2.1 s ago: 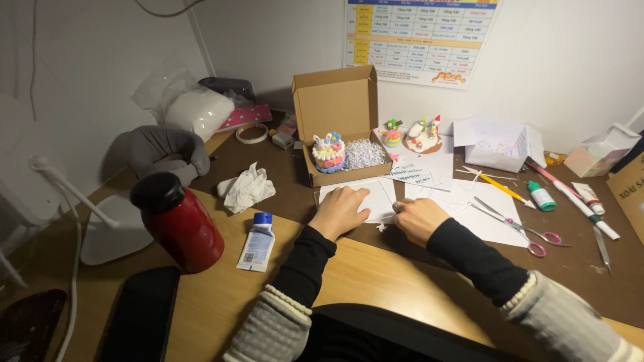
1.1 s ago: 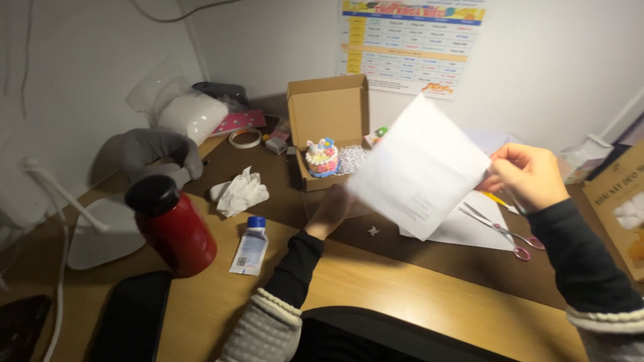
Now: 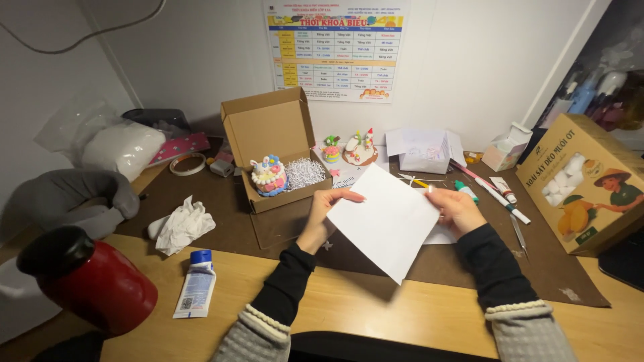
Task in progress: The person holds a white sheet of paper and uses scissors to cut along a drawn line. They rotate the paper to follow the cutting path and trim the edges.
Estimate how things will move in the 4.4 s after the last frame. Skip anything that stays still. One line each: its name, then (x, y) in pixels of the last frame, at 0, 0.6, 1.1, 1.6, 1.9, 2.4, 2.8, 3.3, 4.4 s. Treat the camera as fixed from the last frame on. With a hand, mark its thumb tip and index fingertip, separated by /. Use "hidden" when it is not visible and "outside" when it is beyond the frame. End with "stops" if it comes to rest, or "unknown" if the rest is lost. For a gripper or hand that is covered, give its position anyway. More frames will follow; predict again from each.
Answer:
white sheet of paper: (384, 221) (377, 240) (383, 207) (370, 167) (363, 163) (363, 162) (398, 169) (378, 175) (358, 148)
pink-handled scissors: (450, 226) (450, 226) (450, 226) (450, 226) (450, 226) (481, 225) (449, 175) (433, 182) (409, 191)
left hand: (358, 200)/(364, 197) (333, 180)/(349, 182) (353, 209)/(353, 210) (347, 191)/(345, 186) (345, 190)/(344, 185) (345, 190)/(347, 183) (377, 194)/(375, 195) (373, 188)/(355, 187) (354, 163)/(343, 171)
right hand: (429, 193)/(423, 193) (420, 217)/(427, 223) (473, 198)/(474, 197) (466, 238)/(477, 240) (466, 247)/(483, 239) (487, 236)/(492, 234) (423, 189)/(424, 192) (414, 204)/(414, 210) (409, 205)/(409, 234)

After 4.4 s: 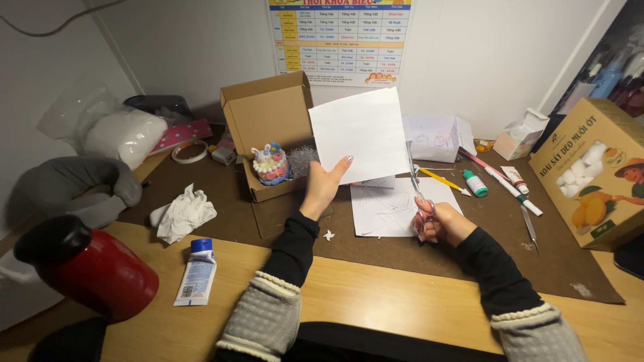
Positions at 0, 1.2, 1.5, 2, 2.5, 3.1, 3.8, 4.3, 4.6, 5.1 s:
white sheet of paper: (360, 136) (361, 135) (360, 135) (374, 146) (361, 139) (358, 139) (375, 155) (379, 156) (377, 155) (388, 165)
pink-handled scissors: (415, 181) (416, 181) (416, 183) (424, 182) (422, 179) (422, 179) (422, 178) (425, 180) (424, 181) (434, 175)
left hand: (357, 151)/(345, 160) (360, 153)/(347, 162) (361, 154)/(343, 161) (371, 163)/(356, 166) (357, 154)/(340, 160) (353, 154)/(340, 158) (367, 171)/(362, 176) (371, 171)/(368, 177) (371, 171)/(366, 177) (380, 181)/(371, 184)
right hand: (414, 196)/(414, 226) (414, 202)/(417, 226) (412, 206)/(420, 227) (416, 199)/(418, 218) (423, 199)/(421, 219) (434, 191)/(424, 226) (429, 190)/(416, 224) (422, 192)/(419, 221) (419, 197)/(421, 221) (432, 181)/(415, 213)

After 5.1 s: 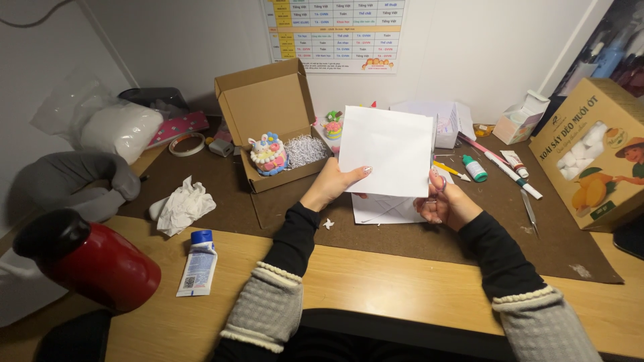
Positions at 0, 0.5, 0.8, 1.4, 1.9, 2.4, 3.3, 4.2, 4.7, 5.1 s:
white sheet of paper: (386, 152) (376, 143) (354, 126) (383, 150) (386, 153) (383, 152) (357, 130) (373, 141) (374, 142) (383, 151)
pink-handled scissors: (433, 161) (425, 162) (412, 170) (428, 162) (432, 160) (431, 161) (410, 172) (420, 166) (420, 168) (429, 164)
left hand: (379, 169)/(369, 171) (368, 159)/(364, 164) (349, 143)/(334, 149) (374, 168)/(369, 172) (377, 171)/(371, 174) (373, 168)/(367, 171) (356, 146)/(342, 152) (366, 159)/(361, 163) (367, 160)/(363, 166) (374, 171)/(369, 173)
right hand: (431, 167)/(414, 201) (428, 175)/(416, 208) (417, 183)/(411, 218) (428, 171)/(416, 204) (423, 168)/(419, 203) (423, 175)/(423, 200) (412, 186)/(412, 218) (412, 188)/(412, 205) (410, 192)/(413, 209) (419, 183)/(417, 200)

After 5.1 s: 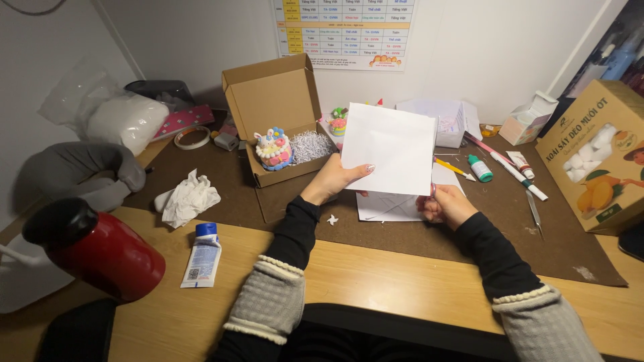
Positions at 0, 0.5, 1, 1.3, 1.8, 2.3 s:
white sheet of paper: (388, 149) (390, 153) (360, 126) (360, 126) (361, 127) (379, 138)
pink-handled scissors: (434, 164) (436, 162) (418, 167) (412, 171) (413, 172) (426, 165)
left hand: (379, 169)/(373, 170) (378, 170)/(373, 171) (363, 144)/(346, 148) (365, 145)/(350, 148) (364, 146)/(351, 150) (372, 156)/(365, 158)
right hand: (423, 183)/(420, 199) (425, 184)/(424, 201) (422, 179)/(418, 210) (418, 188)/(417, 217) (413, 195)/(418, 217) (416, 187)/(417, 208)

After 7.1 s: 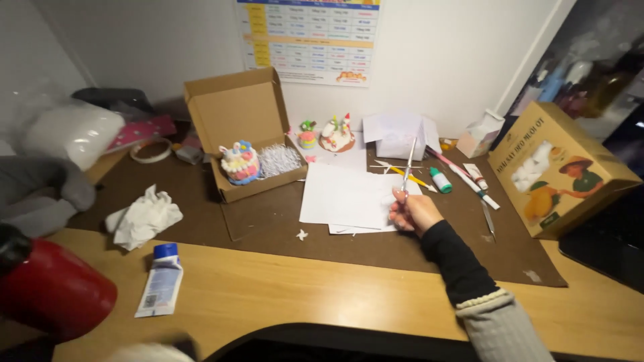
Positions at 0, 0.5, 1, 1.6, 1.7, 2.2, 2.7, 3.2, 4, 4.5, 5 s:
white sheet of paper: (347, 196) (347, 196) (347, 196) (347, 196) (347, 196) (343, 193) (352, 172) (364, 167) (328, 131) (326, 131) (331, 134)
pink-handled scissors: (406, 174) (409, 171) (406, 172) (405, 172) (406, 172) (405, 171) (407, 166) (426, 162) (378, 184) stops
right hand: (392, 188)/(392, 205) (395, 184)/(395, 203) (393, 185)/(395, 204) (392, 186)/(395, 205) (392, 186)/(395, 205) (391, 186)/(392, 205) (389, 188)/(390, 200) (400, 183)/(402, 185) (376, 196)/(375, 223) (374, 202)/(377, 221) (373, 202)/(378, 220)

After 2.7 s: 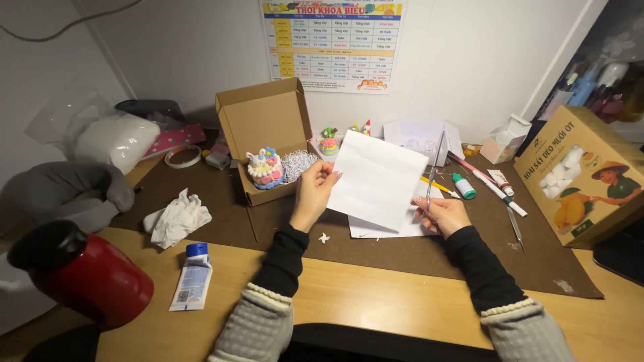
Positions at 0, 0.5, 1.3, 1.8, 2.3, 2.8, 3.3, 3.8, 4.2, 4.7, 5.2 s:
white sheet of paper: (375, 180) (387, 176) (353, 140) (351, 140) (356, 144) (371, 152) (368, 152) (351, 141) stops
pink-handled scissors: (432, 175) (451, 171) (402, 193) (402, 192) (403, 192) (415, 187) (417, 185) (404, 189) stops
left hand: (336, 175)/(333, 175) (364, 190)/(361, 197) (332, 161)/(336, 173) (331, 160)/(335, 172) (337, 164)/(339, 175) (350, 170)/(351, 180) (345, 169)/(347, 180) (332, 161)/(336, 173) stops
right hand: (413, 197)/(414, 209) (424, 192)/(426, 194) (400, 205)/(399, 232) (398, 210)/(400, 230) (396, 210)/(401, 229) (401, 206)/(405, 219) (406, 201)/(405, 215) (399, 209)/(396, 227) stops

